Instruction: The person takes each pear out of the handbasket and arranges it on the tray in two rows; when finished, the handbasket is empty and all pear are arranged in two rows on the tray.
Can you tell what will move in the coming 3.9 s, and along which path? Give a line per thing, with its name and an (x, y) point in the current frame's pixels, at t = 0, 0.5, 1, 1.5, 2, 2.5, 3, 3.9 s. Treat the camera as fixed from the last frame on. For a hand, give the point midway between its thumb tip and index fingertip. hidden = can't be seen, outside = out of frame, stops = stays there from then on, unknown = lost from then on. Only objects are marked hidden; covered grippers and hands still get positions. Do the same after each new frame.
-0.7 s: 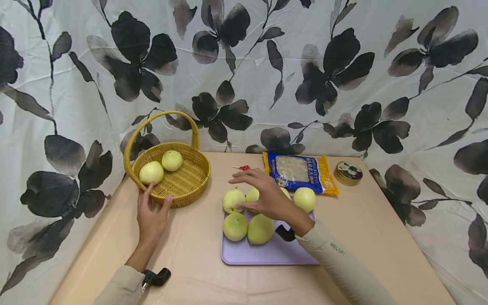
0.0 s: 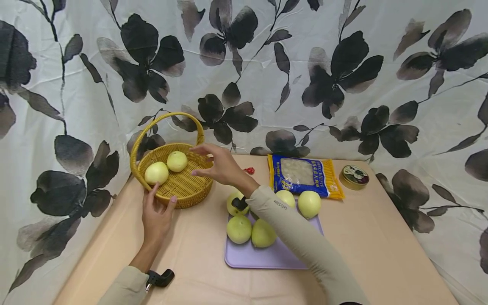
pale green pear: (177, 161) (177, 161) (176, 161) (178, 167) (185, 176) (184, 176) (192, 171) (247, 196)
right hand: (188, 162) (173, 154) (169, 158) (172, 158) (177, 175) (177, 177) (184, 171) (242, 194)

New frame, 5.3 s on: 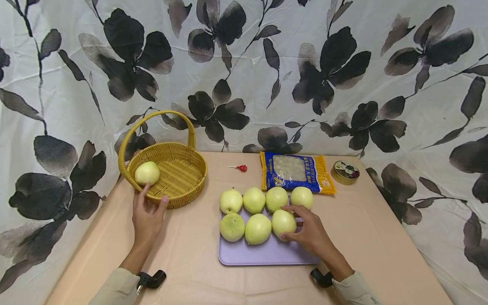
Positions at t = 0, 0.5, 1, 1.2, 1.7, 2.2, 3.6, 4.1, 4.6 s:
right hand: (280, 224) (281, 215) (288, 217) (283, 220) (284, 221) (282, 221) (233, 180) (175, 163) (148, 155)

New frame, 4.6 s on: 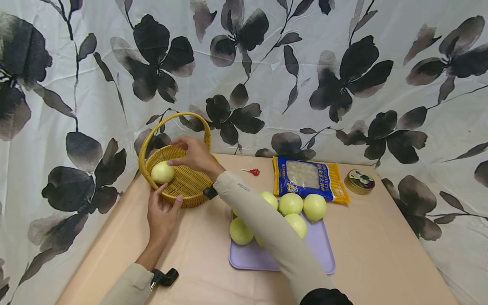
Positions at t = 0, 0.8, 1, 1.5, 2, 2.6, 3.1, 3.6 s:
pale green pear: (163, 173) (161, 173) (166, 177) (176, 180) (185, 173) (218, 180) (260, 190) (297, 203)
right hand: (166, 154) (157, 174) (160, 177) (167, 179) (178, 172) (212, 179) (257, 189) (298, 201)

